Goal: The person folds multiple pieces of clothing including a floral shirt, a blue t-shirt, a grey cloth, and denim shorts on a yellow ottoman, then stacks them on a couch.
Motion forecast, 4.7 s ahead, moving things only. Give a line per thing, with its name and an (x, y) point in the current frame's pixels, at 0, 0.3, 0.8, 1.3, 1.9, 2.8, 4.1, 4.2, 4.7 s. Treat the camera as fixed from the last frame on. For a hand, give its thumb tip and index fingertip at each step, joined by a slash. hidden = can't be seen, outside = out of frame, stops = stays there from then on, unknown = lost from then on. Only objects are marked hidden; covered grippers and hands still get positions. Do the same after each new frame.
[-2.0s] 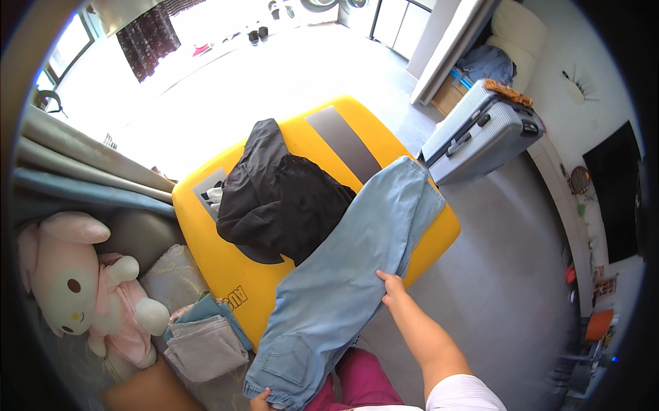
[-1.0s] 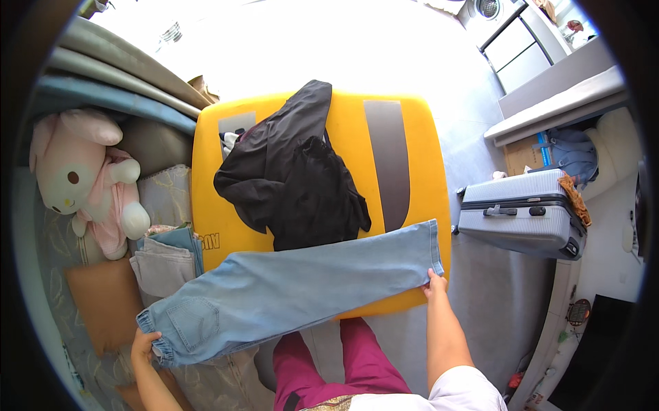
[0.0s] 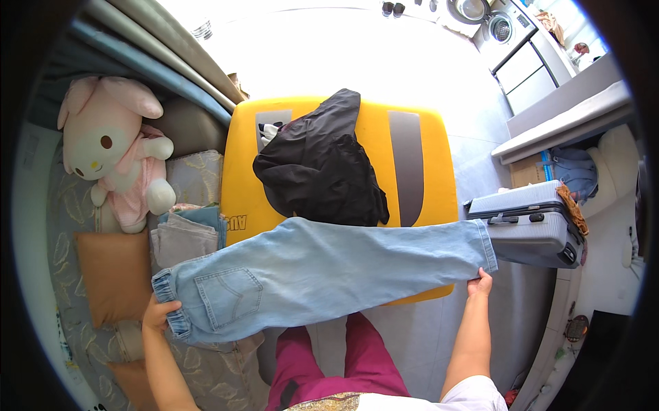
light blue jeans: (319, 272) (327, 266) (305, 267) (277, 268) (298, 262) (321, 263) (288, 259) (289, 263) (282, 268)
left hand: (179, 305)/(178, 282) (200, 295)/(199, 278) (195, 297)/(196, 280) (192, 284)/(194, 267) (249, 290)/(242, 260) (266, 282)/(255, 285) (270, 259)/(296, 265) (262, 262)/(277, 264) (273, 273)/(271, 275)
right hand: (477, 267)/(479, 261) (455, 271)/(454, 269) (404, 285)/(410, 278) (351, 307)/(351, 300) (331, 281)/(334, 259) (344, 287)/(349, 277) (281, 296)/(297, 264) (272, 295)/(278, 269) (297, 262)/(302, 236)

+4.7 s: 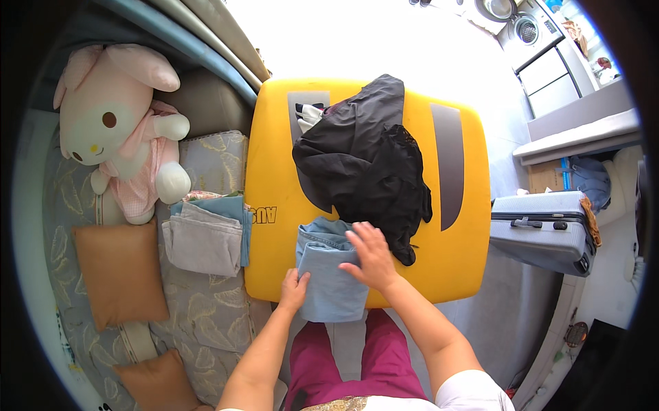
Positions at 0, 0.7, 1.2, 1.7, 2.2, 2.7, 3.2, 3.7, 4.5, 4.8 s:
light blue jeans: (332, 273) (331, 266) (334, 275) (229, 186) (245, 180) (239, 194) stops
black lace-sleeved top: (383, 190) (383, 190) (383, 190) (383, 190) (383, 190) (379, 218) (348, 264) (332, 273) (353, 325) (354, 309)
left hand: (306, 272)/(303, 273) (311, 267)/(297, 266) (328, 294)/(327, 281) (224, 220)/(216, 204) (248, 225)/(224, 213) (359, 258)/(361, 249) (259, 304)/(269, 288) (123, 295)/(117, 265) (237, 395)/(241, 374) (219, 332)/(217, 325)
right hand: (343, 264)/(350, 235) (326, 268)/(327, 239) (361, 286)/(363, 278) (274, 207)/(291, 177) (358, 187)/(378, 172) (369, 281)/(365, 274) (456, 313)/(455, 303) (544, 321)/(549, 316) (484, 364)/(500, 356) (492, 353)/(492, 337)

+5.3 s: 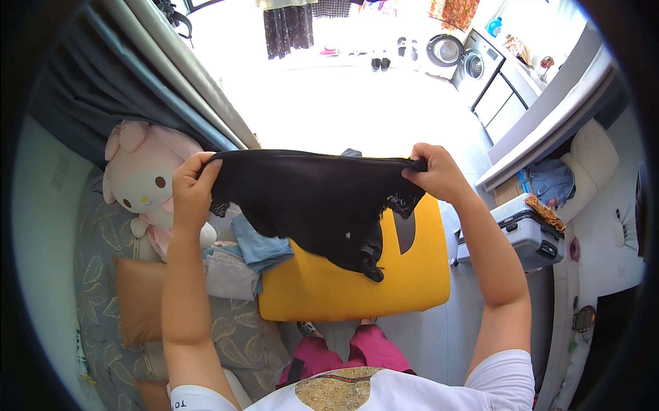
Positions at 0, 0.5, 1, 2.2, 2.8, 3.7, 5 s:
black lace-sleeved top: (314, 195) (329, 216) (320, 309) (316, 215) (319, 246) (323, 243) (317, 261)
left hand: (220, 162)/(224, 162) (252, 268)/(255, 269) (208, 316)/(201, 318) (250, 262)/(247, 266) (255, 283)/(250, 283) (273, 274)/(276, 281) (273, 294)/(274, 297)
right hand: (408, 175)/(413, 166) (424, 166)/(416, 151) (438, 300)/(433, 299) (367, 273)/(364, 269) (351, 302)/(351, 302) (338, 312)/(342, 311) (245, 398)/(251, 396)

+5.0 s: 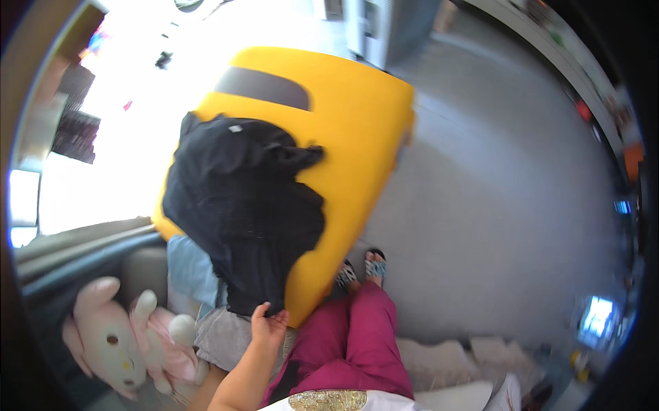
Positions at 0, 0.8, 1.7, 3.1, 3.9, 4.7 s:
black lace-sleeved top: (257, 226) (361, 410) outside (345, 408) (378, 410) (409, 368)
white foam pillow: (453, 398) outside outside outside stops
left hand: (265, 303)/(272, 304) outside outside (268, 395)/(277, 392) (310, 378)/(327, 374) (441, 350)/(447, 329)
right hand: (397, 394)/(399, 385) outside outside outside outside (446, 363)/(452, 359)

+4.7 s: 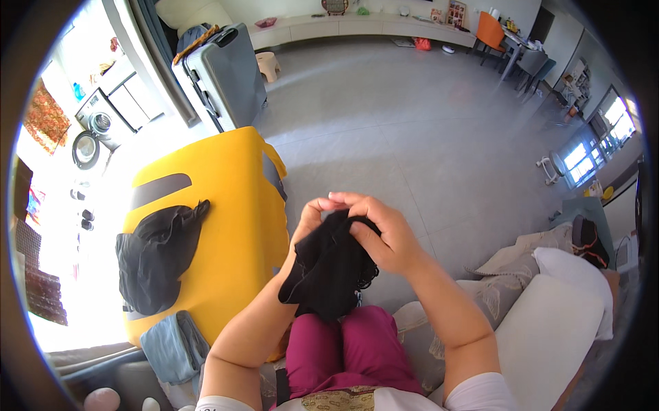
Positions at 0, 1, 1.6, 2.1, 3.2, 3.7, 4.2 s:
black lace-sleeved top: (329, 265) (150, 143) (92, 204) (215, 282) (215, 277) (223, 335) (163, 352)
left hand: (339, 221)/(333, 206) (113, 166)/(111, 150) (62, 259)/(67, 259) (238, 360)/(235, 347) (202, 293)/(205, 291) (214, 364)/(197, 356) (146, 355)/(128, 352)
right hand: (352, 226)/(350, 214) (156, 107)/(154, 101) (96, 198)/(90, 192) (262, 312)/(249, 307) (228, 267)/(230, 260) (234, 306)/(216, 295) (183, 350)/(177, 334)

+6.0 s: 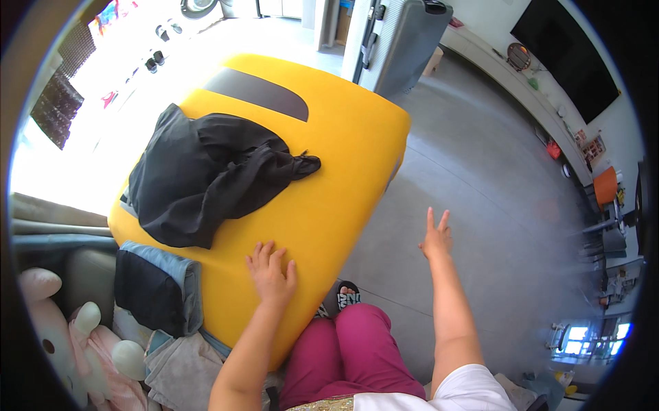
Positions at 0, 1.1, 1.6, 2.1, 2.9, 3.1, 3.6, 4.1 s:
black shorts: (206, 173) (212, 162) (333, 322) (335, 329) (429, 154) (387, 264) (262, 300) (256, 365)
right hand: (429, 235)/(427, 218) outside (368, 355)/(368, 338) (396, 347)/(402, 335) unknown

